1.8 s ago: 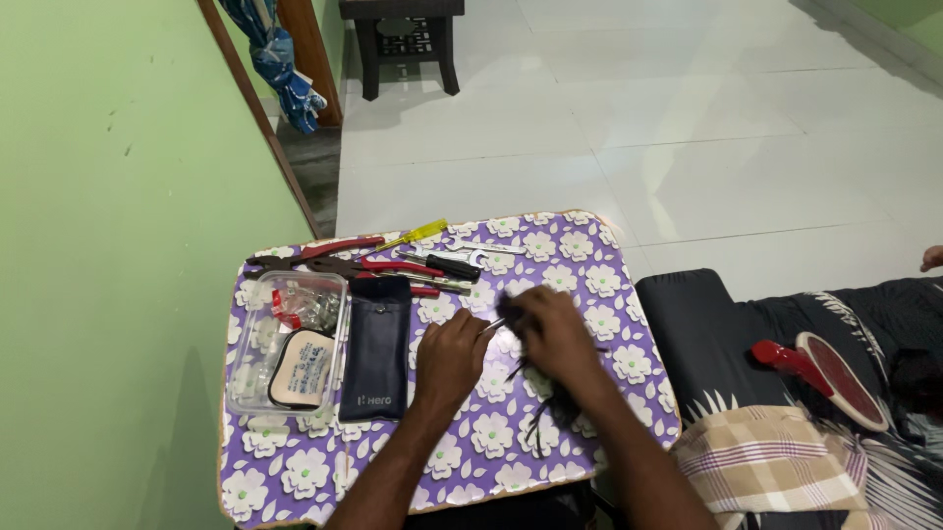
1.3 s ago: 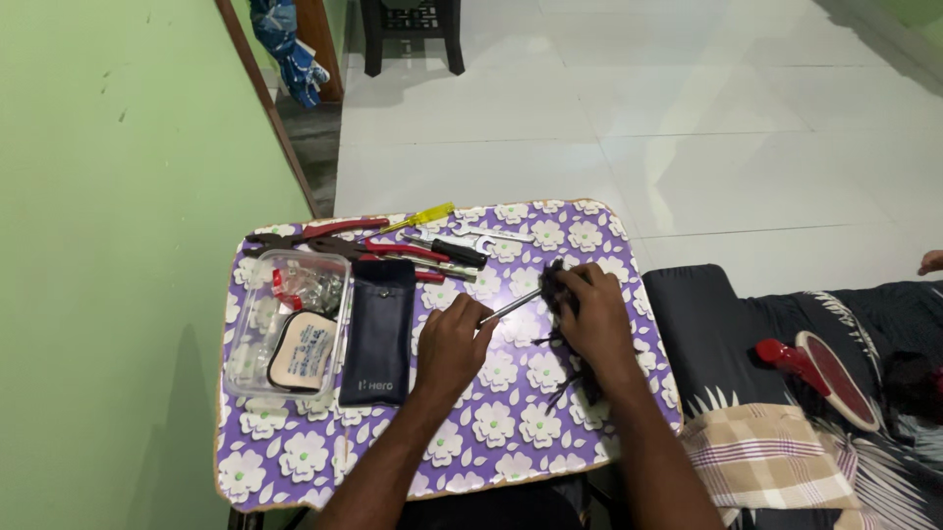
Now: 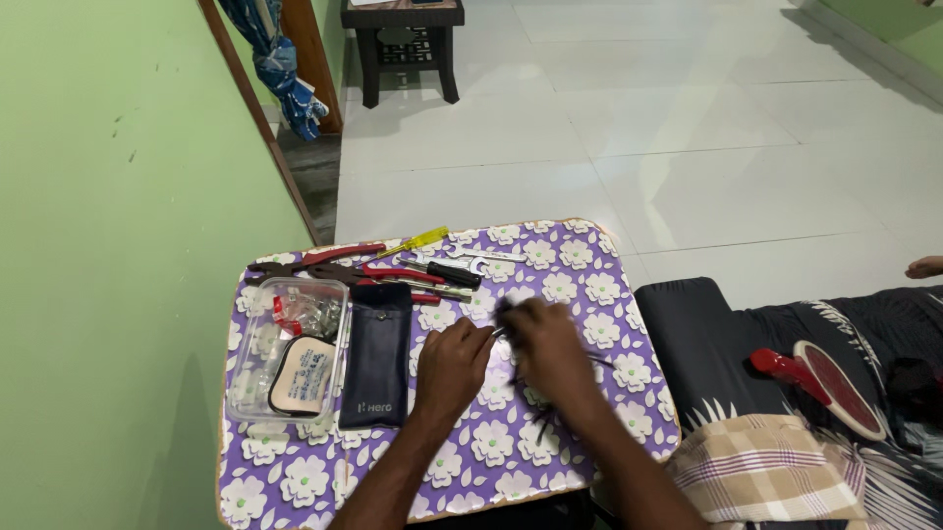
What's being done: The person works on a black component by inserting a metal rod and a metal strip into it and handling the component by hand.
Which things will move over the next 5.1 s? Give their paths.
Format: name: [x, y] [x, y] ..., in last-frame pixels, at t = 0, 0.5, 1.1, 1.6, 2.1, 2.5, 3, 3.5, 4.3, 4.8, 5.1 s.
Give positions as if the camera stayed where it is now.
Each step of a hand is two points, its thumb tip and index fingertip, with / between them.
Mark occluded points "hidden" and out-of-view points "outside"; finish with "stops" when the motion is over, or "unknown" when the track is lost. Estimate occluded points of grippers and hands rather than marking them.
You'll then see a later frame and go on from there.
black frayed cloth-like component: [528, 361] [521, 369] [555, 358] [553, 348] [548, 352] [552, 351] [535, 352] [521, 373] [527, 369] [550, 356] [538, 363]
right hand: [517, 344]/[503, 316] [512, 346]/[496, 318] [543, 329]/[534, 297] [543, 323]/[534, 292] [537, 331]/[528, 303] [549, 320]/[538, 294] [530, 342]/[521, 311] [517, 349]/[495, 325] [519, 339]/[498, 315] [544, 324]/[531, 299] [531, 332]/[519, 311]

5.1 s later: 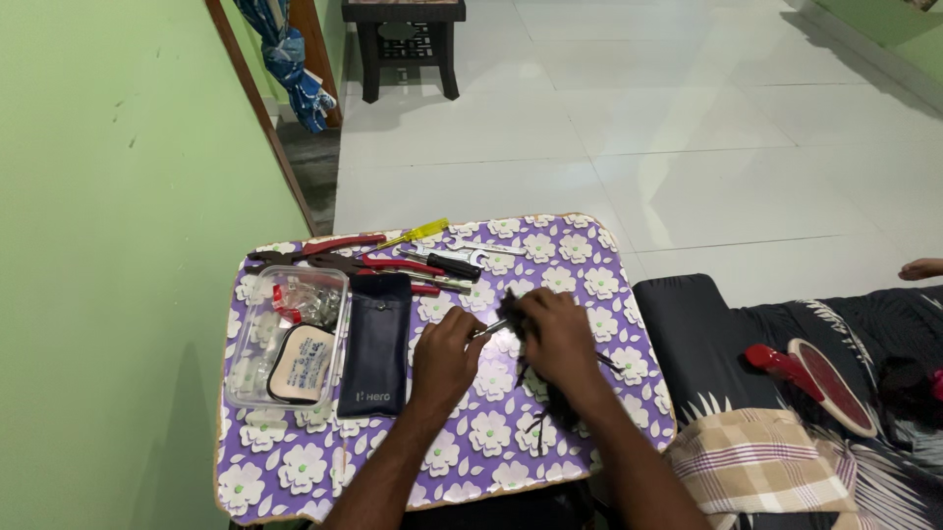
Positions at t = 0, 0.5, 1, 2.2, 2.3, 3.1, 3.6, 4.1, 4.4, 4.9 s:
black frayed cloth-like component: [536, 358] [533, 356] [548, 350] [556, 346] [535, 354] [537, 348] [517, 370] [526, 367] [543, 354] [519, 367]
right hand: [530, 327]/[517, 306] [525, 328]/[511, 305] [546, 319]/[530, 294] [553, 318]/[545, 292] [521, 326]/[518, 311] [529, 326]/[519, 297] [508, 341]/[492, 320] [517, 335]/[497, 313] [533, 324]/[528, 300] [504, 344]/[494, 318]

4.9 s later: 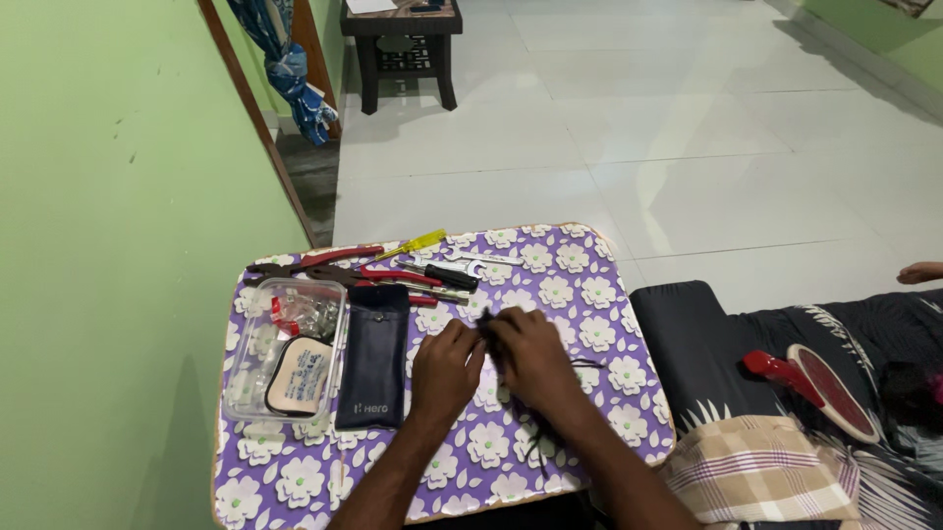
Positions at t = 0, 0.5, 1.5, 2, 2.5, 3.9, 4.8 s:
black frayed cloth-like component: [516, 374] [522, 375] [549, 359] [549, 354] [525, 356] [529, 357] [515, 377]
thin metal rod: [480, 336] [486, 338] [499, 332] [496, 331] [490, 330] [490, 331] [480, 336]
right hand: [500, 351]/[490, 325] [516, 346]/[494, 325] [538, 324]/[526, 299] [544, 324]/[535, 295] [520, 335]/[506, 303] [531, 335]/[517, 286] [511, 342]/[496, 319]

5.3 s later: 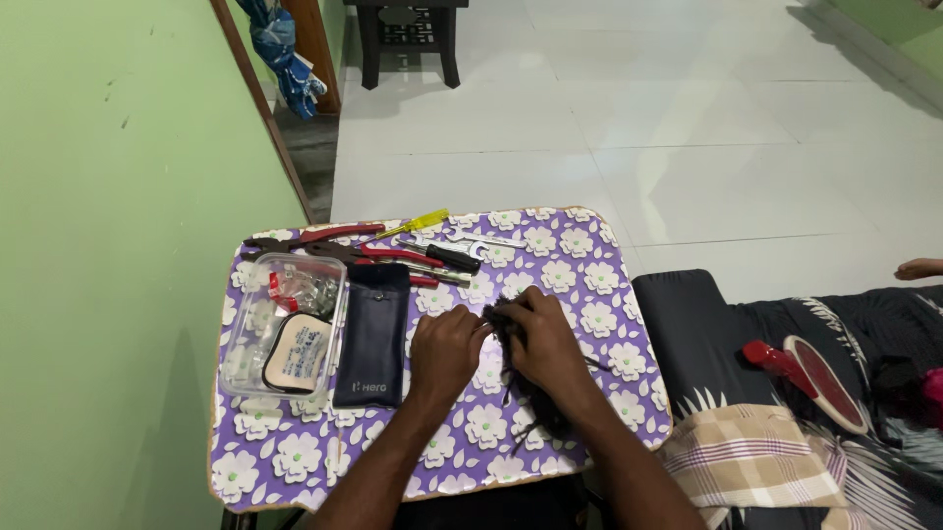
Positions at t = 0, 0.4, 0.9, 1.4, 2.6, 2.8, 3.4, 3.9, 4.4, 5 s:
black frayed cloth-like component: [523, 368] [526, 360] [519, 376] [547, 351] [550, 349] [518, 372] [548, 351] [556, 345] [548, 347] [547, 325]
thin metal rod: [486, 324] [489, 323] [484, 325] [500, 317] [504, 316] [485, 325] [502, 317] [507, 313] [502, 313] [502, 303]
left hand: [490, 329]/[478, 330] [491, 332]/[479, 331] [485, 331]/[478, 331] [489, 332]/[479, 335] [490, 332]/[481, 337] [487, 332]/[479, 332] [488, 326]/[481, 331] [486, 330]/[483, 328] [482, 328]/[480, 325] [475, 315]/[474, 317]
right hand: [515, 335]/[502, 309] [525, 326]/[517, 291] [506, 340]/[498, 316] [533, 318]/[525, 295] [542, 302]/[531, 287] [500, 333]/[492, 313] [529, 313]/[519, 294] [548, 302]/[542, 280] [543, 304]/[533, 284] [562, 274]/[563, 261]

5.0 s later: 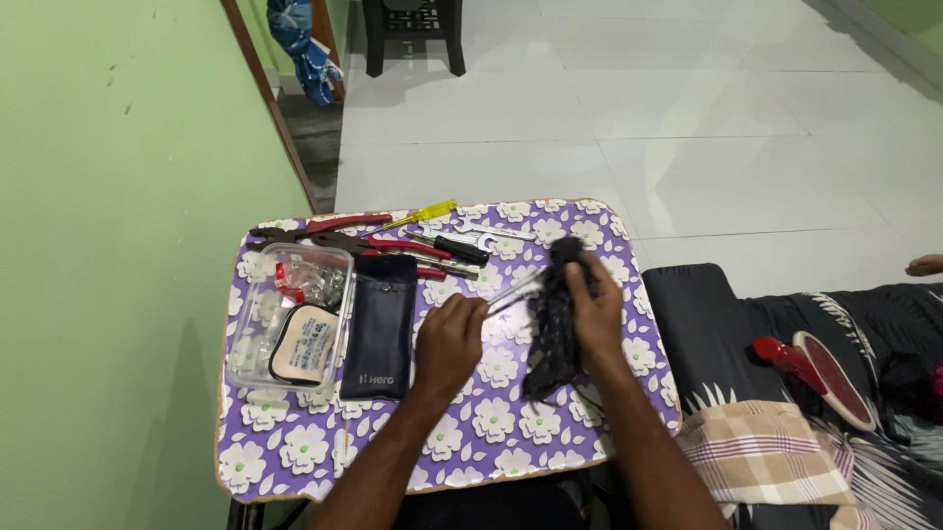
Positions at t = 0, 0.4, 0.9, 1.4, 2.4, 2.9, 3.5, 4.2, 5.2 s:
black frayed cloth-like component: [554, 319] [542, 332] [523, 358] [526, 345] [540, 363] [525, 370] [547, 352] [537, 355] [527, 308]
thin metal rod: [510, 296] [513, 301] [503, 302] [504, 310] [497, 307] [488, 316] [508, 309] stops
left hand: [482, 308]/[481, 309] [491, 315]/[491, 315] [489, 323]/[492, 317] [496, 324]/[497, 316] [501, 321]/[493, 290] [487, 318]/[487, 305] [492, 327]/[491, 322] stops
right hand: [572, 268]/[572, 255] [555, 278]/[553, 271] [508, 307]/[499, 299] [527, 292]/[520, 289] [526, 316]/[517, 293] [518, 317]/[512, 283] [531, 302]/[523, 284] [526, 311]/[515, 290] [546, 295]/[543, 267]

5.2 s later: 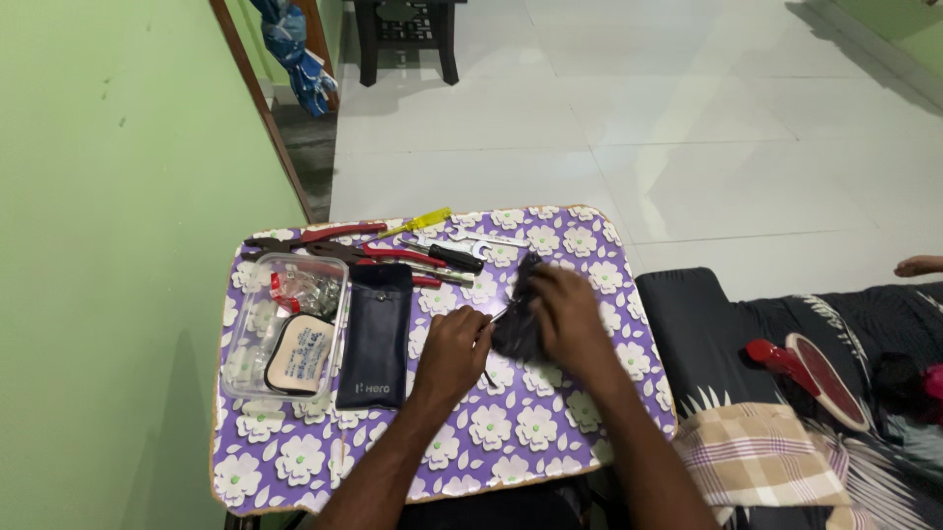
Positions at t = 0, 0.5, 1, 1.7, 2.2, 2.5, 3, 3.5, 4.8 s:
black frayed cloth-like component: [525, 312] [512, 325] [524, 314] [508, 321] [505, 328] [501, 334] [528, 311] [514, 319] [504, 330]
right hand: [543, 299]/[541, 271] [538, 316]/[519, 282] [533, 321]/[512, 303] [527, 320]/[520, 289] [512, 325]/[505, 306] [517, 329]/[508, 307] [530, 313]/[514, 295] [522, 318]/[515, 293] [502, 345]/[500, 323]

